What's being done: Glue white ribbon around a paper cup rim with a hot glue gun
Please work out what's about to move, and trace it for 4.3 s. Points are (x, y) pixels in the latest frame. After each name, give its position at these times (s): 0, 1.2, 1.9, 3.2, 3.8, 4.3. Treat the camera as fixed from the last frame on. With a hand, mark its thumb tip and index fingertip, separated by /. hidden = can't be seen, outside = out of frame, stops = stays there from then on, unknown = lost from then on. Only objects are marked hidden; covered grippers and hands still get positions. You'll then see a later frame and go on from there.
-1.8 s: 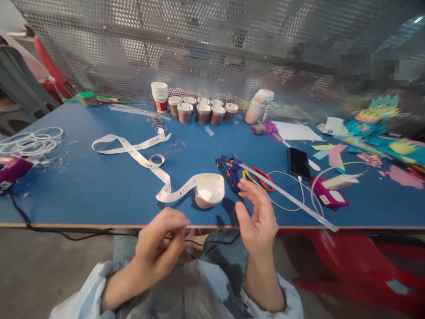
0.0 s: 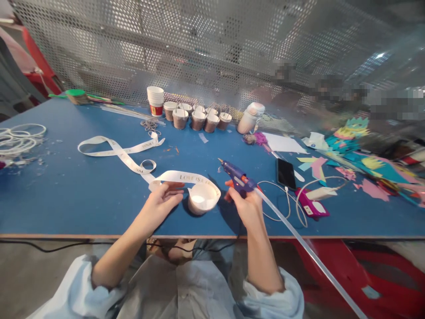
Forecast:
blue hot glue gun with glue stick: (238, 178) (219, 209) (217, 212) (222, 204) stops
left hand: (183, 194)/(184, 185) (196, 186)/(198, 180) (196, 187)/(199, 179) (194, 187)/(194, 182) stops
right hand: (229, 186)/(227, 183) (220, 215)/(216, 211) (218, 217)/(215, 215) (216, 209)/(214, 216) (216, 209)/(216, 216) (215, 212)/(212, 221)

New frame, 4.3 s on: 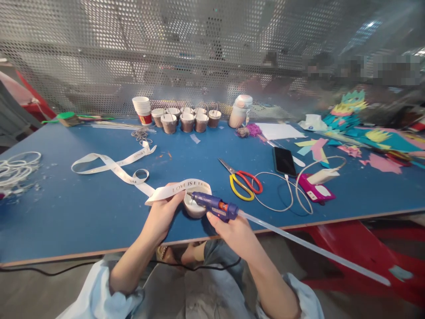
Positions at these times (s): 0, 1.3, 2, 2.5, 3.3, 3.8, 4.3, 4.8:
brown paper cup with white inside: (195, 204) (205, 203) (194, 198) (192, 203) (190, 205) stops
blue hot glue gun with glue stick: (215, 206) (228, 179) (224, 180) (219, 174) stops
left hand: (186, 190)/(186, 187) (193, 189)/(187, 189) (196, 212)/(191, 189) (183, 219)/(190, 189) (185, 187)/(186, 186) (182, 191)/(181, 188) stops
right hand: (210, 212)/(209, 222) (224, 183)/(222, 183) (229, 197)/(231, 190) (201, 187)/(200, 188) (200, 186)/(198, 190) (199, 186)/(196, 192) stops

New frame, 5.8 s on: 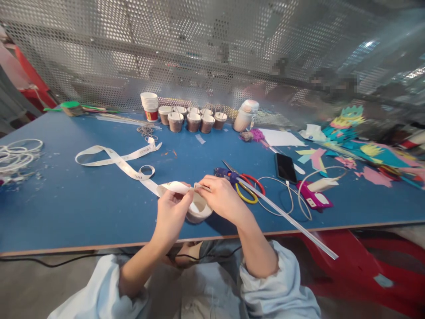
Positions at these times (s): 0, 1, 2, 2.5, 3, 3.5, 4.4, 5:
brown paper cup with white inside: (198, 207) (200, 205) (200, 205) (200, 205) (200, 205) (200, 205) (200, 205) (207, 207)
white printed ribbon: (142, 178) (144, 178) (148, 167) (147, 166) (143, 166) (143, 166) (144, 166) (147, 166)
blue hot glue gun with glue stick: (227, 175) (229, 181) (251, 193) (234, 213) (217, 214) (214, 214) (216, 210) (235, 211)
left hand: (193, 190)/(190, 187) (174, 205)/(176, 194) (199, 185)/(198, 188) (201, 179)/(194, 185) (200, 180)/(193, 186) (199, 180)/(193, 185) (197, 177)/(192, 184) (199, 182)/(195, 187)
right hand: (197, 187)/(199, 197) (228, 190)/(231, 182) (241, 203)/(235, 200) (230, 220)/(226, 215) (222, 223)/(217, 220) (220, 221)/(216, 220) (217, 216)/(215, 219) (228, 217)/(226, 221)

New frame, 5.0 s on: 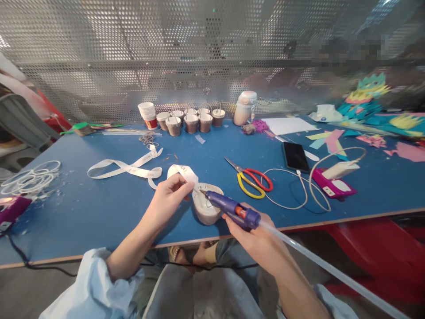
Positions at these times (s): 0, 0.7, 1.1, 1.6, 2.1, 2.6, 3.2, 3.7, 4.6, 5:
white printed ribbon: (142, 173) (145, 174) (148, 174) (152, 177) (146, 177) (146, 178) (147, 177) stops
blue hot glue gun with glue stick: (232, 209) (227, 178) (242, 181) (269, 215) (228, 225) (220, 226) (219, 225) (220, 225) (217, 226) (219, 232)
left hand: (195, 182)/(193, 188) (194, 195)/(192, 196) (196, 196)/(194, 195) (210, 187)/(209, 195) (212, 182)/(210, 190) (215, 185)/(215, 192) (214, 185)/(213, 193) (214, 185)/(213, 194) (213, 185)/(212, 194) (213, 187)/(211, 197)
right hand: (228, 215)/(228, 220) (224, 181)/(223, 180) (234, 187)/(231, 189) (254, 220)/(252, 214) (235, 231)/(229, 227) (235, 230)/(228, 228) (233, 227)/(228, 232) (232, 229)/(230, 233) (228, 233)/(227, 235) (230, 236)/(228, 241)

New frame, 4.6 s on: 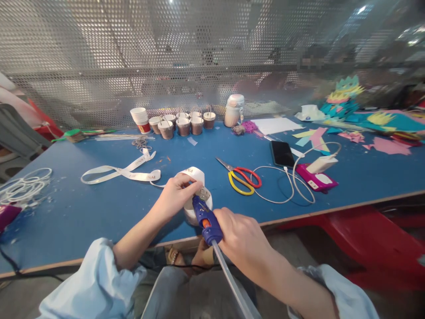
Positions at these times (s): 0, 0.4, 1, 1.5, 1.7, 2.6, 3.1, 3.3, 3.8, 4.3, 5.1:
brown paper cup with white inside: (194, 209) (194, 211) (194, 211) (198, 213) (203, 209) (203, 209) (203, 209) (204, 208) (205, 212) stops
blue hot glue gun with glue stick: (207, 221) (208, 226) (207, 225) (222, 235) (244, 233) (226, 182) stops
left hand: (202, 183)/(202, 192) (203, 185)/(201, 194) (202, 185)/(201, 194) (194, 196)/(194, 201) (188, 197)/(190, 202) (196, 187)/(195, 186) (196, 194)/(193, 196) (197, 195)/(194, 199) (198, 197)/(197, 202) stops
right hand: (219, 228)/(217, 230) (220, 230)/(217, 234) (220, 227)/(217, 234) (229, 240)/(223, 238) (236, 236)/(231, 230) (221, 185)/(221, 180) (239, 211)/(238, 212) (223, 201)/(220, 197) (211, 196)/(205, 193) (209, 198)/(205, 194) (206, 196)/(206, 200)

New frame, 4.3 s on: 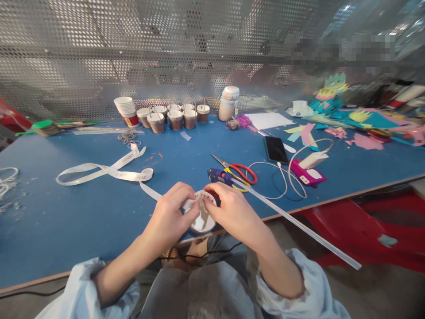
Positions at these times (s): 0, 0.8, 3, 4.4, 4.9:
brown paper cup with white inside: (203, 215) (203, 217) (202, 215) (158, 205) (137, 214)
white printed ribbon: (133, 176) (133, 177) (137, 176) (127, 177) (106, 184)
left hand: (195, 200)/(195, 207) (196, 201)/(196, 206) (206, 239)/(183, 209) (166, 218)/(152, 190) (126, 230)/(133, 197)
right hand: (207, 198)/(202, 194) (203, 196)/(203, 201) (234, 179)/(234, 173) unknown

